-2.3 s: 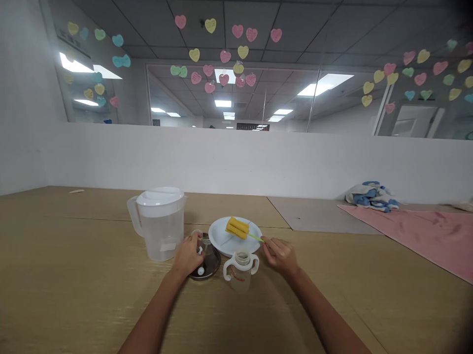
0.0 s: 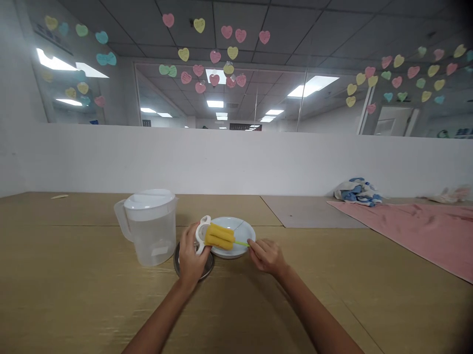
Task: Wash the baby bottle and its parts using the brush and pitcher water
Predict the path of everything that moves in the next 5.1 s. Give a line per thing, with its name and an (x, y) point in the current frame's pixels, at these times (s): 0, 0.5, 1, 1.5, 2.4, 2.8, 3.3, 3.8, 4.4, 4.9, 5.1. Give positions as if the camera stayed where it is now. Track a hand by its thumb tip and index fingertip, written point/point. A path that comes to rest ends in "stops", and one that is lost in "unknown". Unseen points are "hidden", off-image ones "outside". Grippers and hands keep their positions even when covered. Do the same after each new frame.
clear baby bottle with white handles: (200, 237) (201, 236) (212, 241) (201, 232) (237, 270) stops
yellow sponge brush with green handle: (231, 241) (231, 243) (224, 244) (259, 218) (256, 233) (253, 233) (249, 230) stops
thin wire straw brush: (236, 228) (236, 228) (236, 228) (236, 228) (236, 228) (236, 228) (216, 241) (222, 230) (207, 201) (196, 214) (196, 216)
clear nipple with weighted straw: (198, 245) (198, 245) (198, 245) (198, 245) (198, 245) (197, 248) (196, 251) (190, 230) (209, 237) stops
left hand: (207, 239)/(201, 223) (204, 240)/(210, 227) (211, 243)/(225, 233) (203, 237)/(213, 226) (247, 280)/(237, 254) (198, 240)/(199, 243) (197, 249)/(196, 251) (190, 235)/(189, 238) (211, 239)/(216, 243) stops
right hand: (253, 247)/(247, 242) (251, 246)/(252, 248) (241, 248)/(240, 244) (272, 230)/(273, 236) (265, 244)/(268, 250) (263, 232)/(263, 236) (230, 233)/(226, 233) (236, 226)/(229, 227) (222, 207)/(219, 202) (214, 221)/(209, 223) (216, 221)/(209, 223)

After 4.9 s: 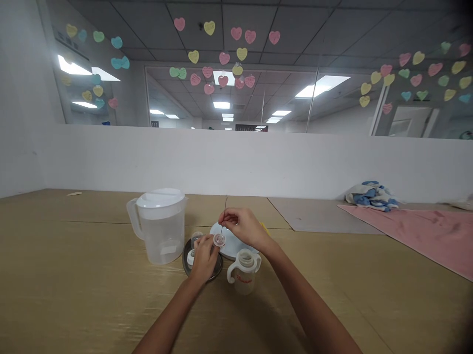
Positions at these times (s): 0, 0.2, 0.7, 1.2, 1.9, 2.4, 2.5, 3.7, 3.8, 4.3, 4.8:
thin wire straw brush: (224, 216) (224, 218) (224, 217) (223, 221) (217, 235) hidden hidden hidden hidden hidden hidden
right hand: (225, 222)/(219, 225) (226, 222)/(219, 225) (229, 222)/(221, 224) (228, 225)/(220, 228) (215, 225)/(215, 238) (216, 232)/(227, 246) (217, 232)/(228, 245) (225, 244)/(231, 249) (222, 244)/(230, 251) (225, 242)/(225, 249) (224, 241)/(220, 243)

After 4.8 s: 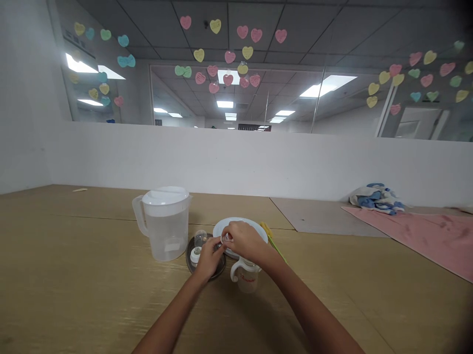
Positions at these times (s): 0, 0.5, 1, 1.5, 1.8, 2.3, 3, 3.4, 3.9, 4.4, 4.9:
thin wire straw brush: hidden (227, 233) (236, 219) (246, 226) (241, 233) (237, 243) stops
clear nipple with weighted straw: (225, 240) (227, 240) (228, 242) (227, 241) (229, 239) (233, 229) (238, 228) (237, 220) (249, 237) (224, 239) (226, 229)
white bottle collar ring: (196, 256) (196, 256) (196, 256) (196, 256) (196, 256) (196, 256) (200, 241) (202, 241) (206, 244) (218, 246) (224, 231)
left hand: (226, 243)/(229, 241) (227, 244)/(230, 249) (231, 244)/(233, 249) (230, 244)/(233, 245) (230, 244)/(233, 245) (222, 239)/(222, 231) (199, 246)/(205, 242) (201, 249)/(206, 240) (203, 238)/(206, 229) (218, 249)/(226, 246) (219, 244)/(224, 237)
right hand: (228, 240)/(224, 241) (225, 229)/(222, 237) (242, 202)/(238, 203) (263, 220)/(260, 221) (248, 230)/(248, 225) (230, 234)/(228, 236) (236, 231)/(235, 235) (239, 221)/(235, 227) (249, 255)/(247, 248) (226, 257)/(219, 241) (224, 239)/(215, 228)

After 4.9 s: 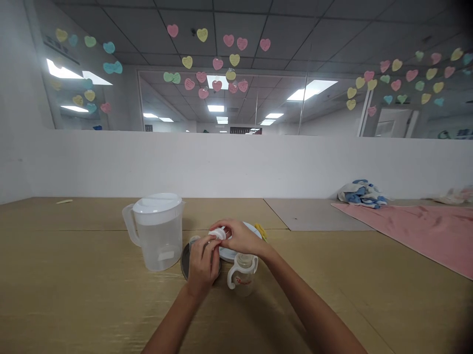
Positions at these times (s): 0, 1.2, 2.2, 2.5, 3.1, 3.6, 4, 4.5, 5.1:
left hand: (214, 249)/(219, 241) (213, 245)/(215, 240) (215, 240)/(215, 236) (212, 238)/(216, 237) (210, 238)/(214, 237) (213, 239)/(213, 233) (215, 238)/(213, 231) (211, 238)/(210, 236) (213, 239)/(211, 230)
right hand: (218, 243)/(209, 233) (221, 233)/(215, 231) (215, 239)/(213, 223) (216, 236)/(214, 226) (218, 234)/(215, 225) (218, 244)/(212, 226) (217, 242)/(212, 224) (213, 245)/(207, 227) (216, 240)/(208, 226)

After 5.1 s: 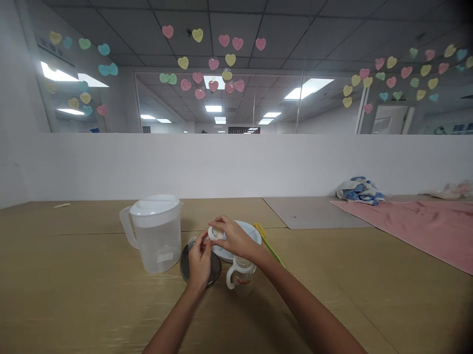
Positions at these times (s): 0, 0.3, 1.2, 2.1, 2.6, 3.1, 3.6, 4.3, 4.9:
left hand: (212, 239)/(210, 231) (213, 240)/(212, 232) (209, 243)/(211, 239) stops

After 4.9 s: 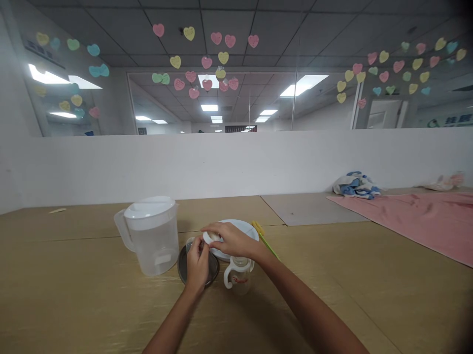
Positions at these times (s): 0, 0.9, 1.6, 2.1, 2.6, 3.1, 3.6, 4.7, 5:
clear nipple with weighted straw: (209, 238) (210, 237) (210, 237) (208, 238) (209, 239) (209, 241) (210, 238) (240, 239) (241, 242)
white bottle collar ring: (211, 237) (211, 235) (213, 232) (212, 231) (212, 233) (212, 236) (214, 233) (240, 246) (242, 250)
left hand: (208, 241)/(211, 237) (208, 241)/(209, 236) (211, 242)/(205, 234) (210, 243)/(207, 235) (210, 244)/(208, 238) (206, 245)/(208, 241) (212, 246)/(205, 233) (233, 263)/(234, 254) (233, 263)/(235, 256)
right hand: (212, 244)/(200, 231) (212, 243)/(201, 229) (211, 239)/(203, 225) (212, 234)/(205, 222) (212, 236)/(205, 224) (211, 236)/(202, 227) (216, 236)/(208, 225) (246, 257)/(234, 244) (248, 259)/(236, 248)

